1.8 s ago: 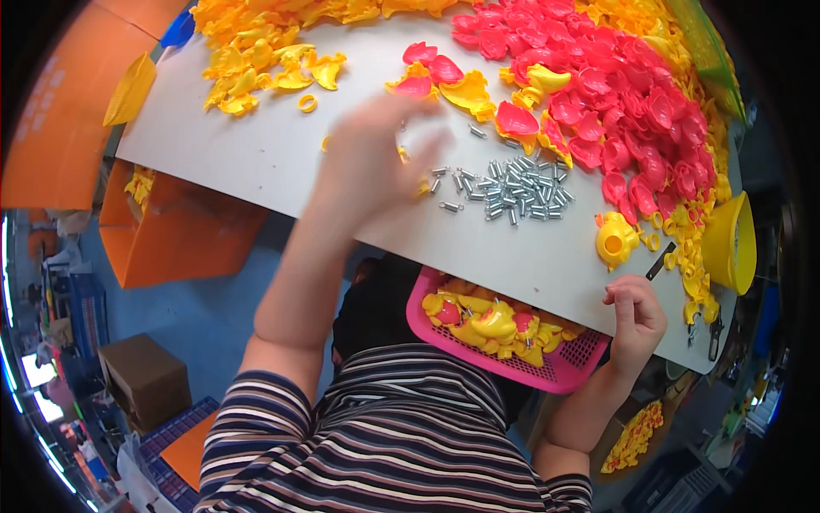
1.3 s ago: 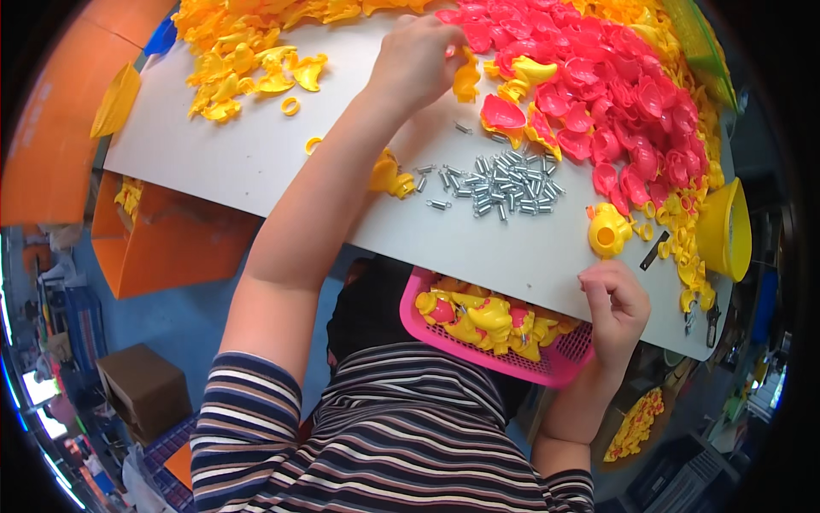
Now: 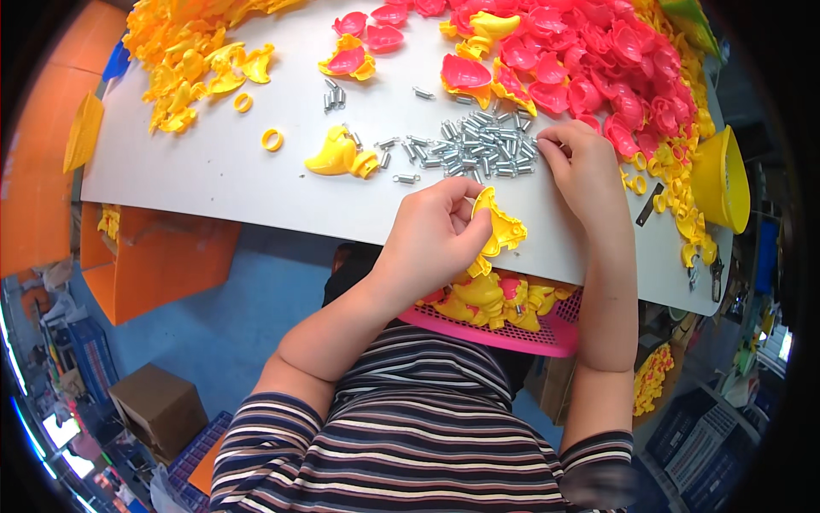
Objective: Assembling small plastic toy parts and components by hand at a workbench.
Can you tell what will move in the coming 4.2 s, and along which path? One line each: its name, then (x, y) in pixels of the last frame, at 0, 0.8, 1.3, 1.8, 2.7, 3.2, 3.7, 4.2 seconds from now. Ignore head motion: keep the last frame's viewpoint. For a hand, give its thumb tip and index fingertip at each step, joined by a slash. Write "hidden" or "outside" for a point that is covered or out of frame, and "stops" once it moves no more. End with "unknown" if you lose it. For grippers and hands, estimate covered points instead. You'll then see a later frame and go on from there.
yellow toy body half shell: (496, 231) (483, 230) (485, 227) (479, 223) (479, 223) (479, 223) (487, 241) (461, 184)
yellow toy body half shell: hidden hidden hidden hidden hidden (334, 34) (554, 222) (512, 242)
left hand: (486, 215)/(483, 202) (474, 212)/(473, 202) (475, 211)/(470, 195) (308, 61)/(302, 59) (261, 25)/(241, 14) (324, 64)/(324, 41) (511, 237)/(542, 216) (440, 228)/(464, 214)
right hand: (545, 142)/(546, 136) (625, 194)/(626, 188) (674, 188)/(677, 184) (676, 193)/(677, 190) (677, 192)/(678, 186) (691, 201)/(691, 195) (574, 216)/(569, 188) (535, 233)/(537, 204)

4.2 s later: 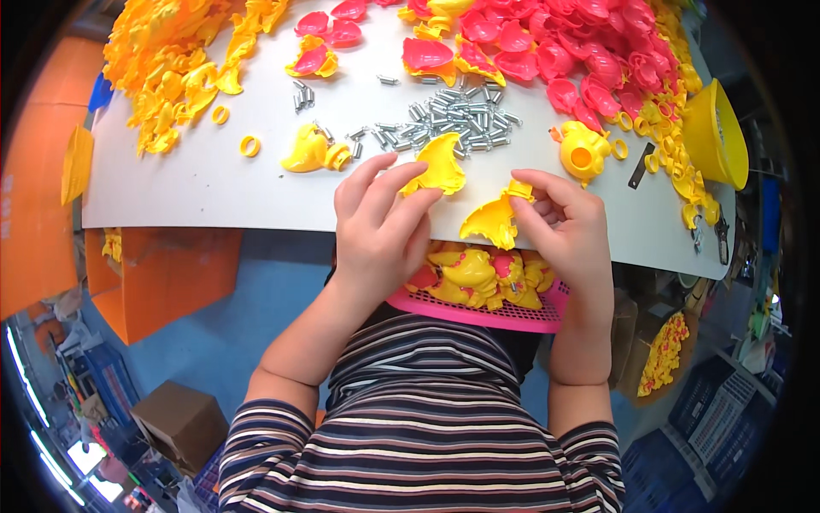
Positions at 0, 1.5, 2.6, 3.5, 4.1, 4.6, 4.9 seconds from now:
yellow toy body half shell: (496, 218) (484, 207) (470, 213) (470, 225) (507, 230) (470, 235) (420, 243)
small metal spring: hidden (524, 224) (511, 231) (529, 235) (542, 238) (498, 201) (450, 209)
left hand: (419, 212)/(439, 195) (502, 214)/(494, 181) (489, 225)/(483, 196) (490, 238)/(493, 213) (507, 260)/(494, 169) (475, 271)/(458, 219) (432, 274)/(409, 234)
right hand: (518, 206)/(518, 176) (533, 230)/(525, 223) (521, 223)/(511, 223) (508, 249)/(512, 242) (550, 245)/(550, 243) (534, 183)/(530, 169) (522, 142)/(524, 132)

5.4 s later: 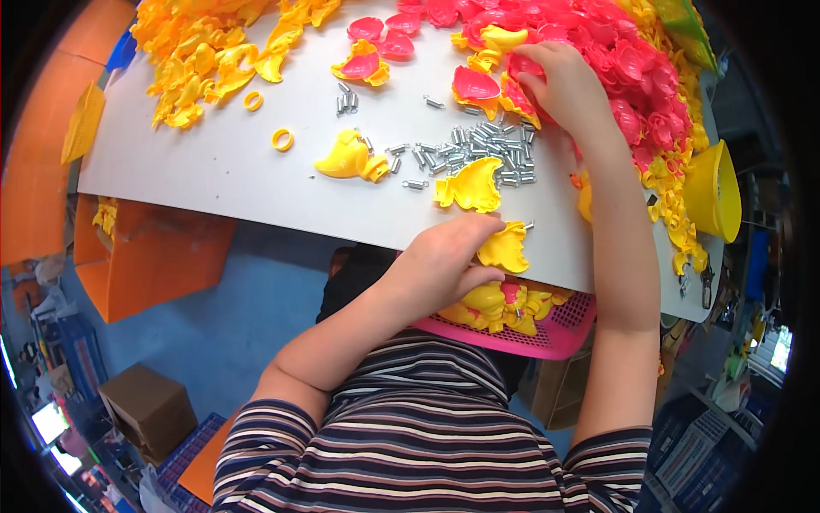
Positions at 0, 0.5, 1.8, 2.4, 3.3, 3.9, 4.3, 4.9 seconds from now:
small metal spring: (528, 227) (528, 222) (530, 244) hidden hidden hidden hidden hidden
pink toy belly piece: (525, 67) (521, 67) (550, 105) (506, 227) (514, 234) (510, 234) (513, 235) (508, 231)
left hand: (499, 278)/(501, 225) (494, 271)/(499, 225) (482, 261)/(490, 219) (477, 248)/(482, 214) (477, 248)/(485, 213) (494, 235)/(489, 206) stops
right hand: (531, 69)/(528, 48) (536, 68)/(532, 54) (557, 115)/(559, 104) (517, 235)/(533, 235) (516, 236)/(521, 224) (511, 237)/(519, 226) (529, 249)/(524, 228) (526, 247)/(522, 225)

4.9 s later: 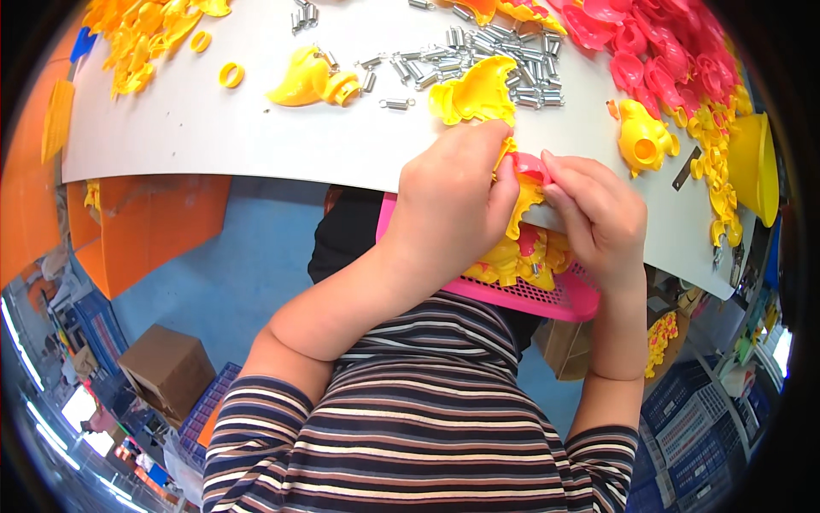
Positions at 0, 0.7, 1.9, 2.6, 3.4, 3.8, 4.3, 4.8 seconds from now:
yellow toy body half shell: (523, 199) (530, 257) (507, 195) (509, 192) (513, 196) stops
small metal spring: hidden (542, 216) (481, 147) (486, 144) (488, 149) (493, 153) stops
pink toy belly piece: (529, 167) hidden (481, 211) (479, 206) (484, 211) (486, 219) stops
yellow half shell with pink insert: (524, 7) (524, 7) (524, 7) (524, 7) (529, 7) (462, 10) stops
left hand: (506, 164)/(506, 131) (534, 232)/(551, 207) (487, 170)/(496, 151) (490, 162)/(502, 153) (498, 172)/(509, 161) (499, 181)/(513, 166) stops
right hand: (551, 189)/(548, 161) (609, 197)/(613, 169) (617, 137)/(618, 125) (553, 8)/outside outside outside outside outside

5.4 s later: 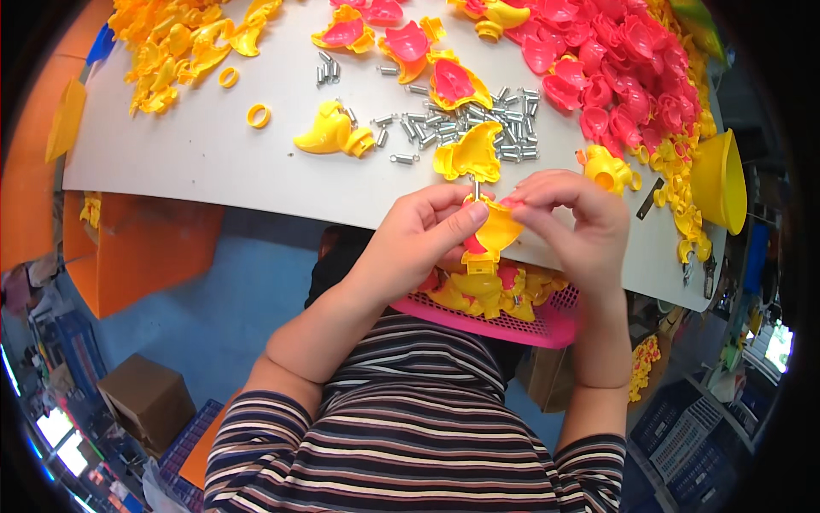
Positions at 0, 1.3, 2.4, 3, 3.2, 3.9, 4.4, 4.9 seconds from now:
yellow toy body half shell: (470, 154) (470, 154) (512, 196) (525, 223) (528, 216) (521, 212) (521, 204) (534, 227)
yellow toy body half shell: (493, 232) (494, 241) (477, 203) (493, 225) (491, 208) (500, 215) (512, 224) (522, 243)
small metal spring: (477, 190) (477, 202) (453, 189) (480, 208) (496, 209) (517, 227) (502, 202) (517, 229)
pink toy belly piece: (473, 244) (477, 254) (483, 234) (503, 252) (485, 236) (500, 243) (478, 222) (488, 244)
small pink spine strip: (509, 203) (496, 211) (483, 179) (509, 202) (512, 194) (515, 197) (532, 208) (544, 233)
left hand: (482, 205)/(491, 201) (486, 228)/(494, 215) (480, 221)/(479, 178) (504, 249)/(504, 195) (505, 249)/(493, 191) (505, 260)/(514, 185) (509, 251)/(511, 177) (514, 269)/(530, 207)
right hand: (520, 208)/(527, 192) (528, 228)/(511, 199) (530, 221)/(535, 180) (556, 226)/(533, 195) (538, 237)/(535, 180) (519, 237)/(530, 182) (536, 226)/(537, 193) (545, 247)/(543, 213)

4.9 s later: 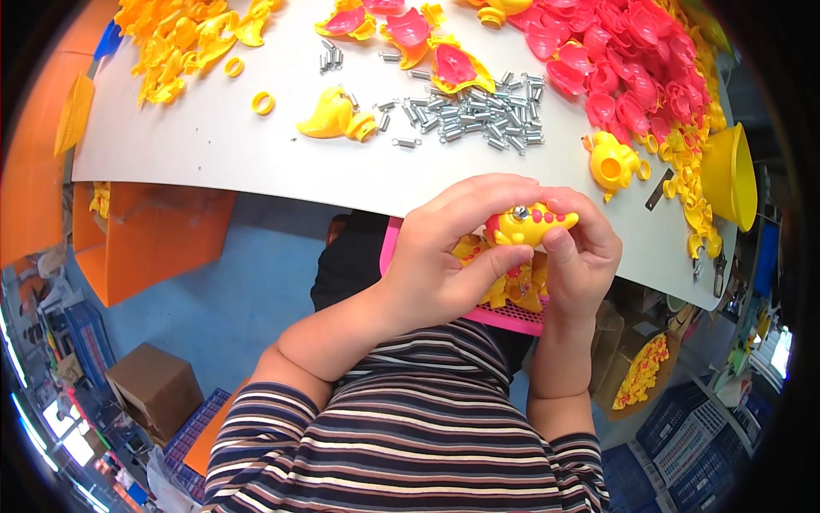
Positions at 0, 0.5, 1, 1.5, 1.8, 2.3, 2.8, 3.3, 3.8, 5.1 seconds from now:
yellow toy body half shell: (538, 212) (612, 159) (562, 199) (561, 206) (549, 215) (551, 233) (551, 228) (511, 245) (505, 225) (529, 237)
yellow toy body half shell: (527, 228) (603, 171) (553, 207) (553, 216) (538, 238) (542, 250) (542, 242) (495, 249) (500, 241) (522, 252)
pink toy belly piece: (492, 228) (586, 159) (553, 183) (536, 194) hidden hidden hidden hidden (487, 222) (523, 239)
yellow plastic ring: hidden hidden (647, 172) (647, 172) (647, 172) (647, 172) (647, 172) (647, 172) (651, 174) (561, 242)
left hand: (517, 254)/(533, 189) (535, 266)/(555, 205) (538, 237)/(556, 172) (553, 246)/(556, 165) (543, 268)/(550, 182) (528, 275)/(548, 205) (535, 262)/(547, 198) (511, 222)/(526, 196) (513, 268)/(514, 194) (520, 269)/(553, 221)
right hand: (549, 231)/(547, 196) (548, 192)/(539, 185) (567, 221)/(602, 175) (567, 236)/(603, 189) (546, 267)/(578, 221) (544, 277)/(566, 220) (559, 274)/(568, 215) (568, 242)/(560, 229) (635, 185)/(644, 167) (561, 250)/(556, 217)

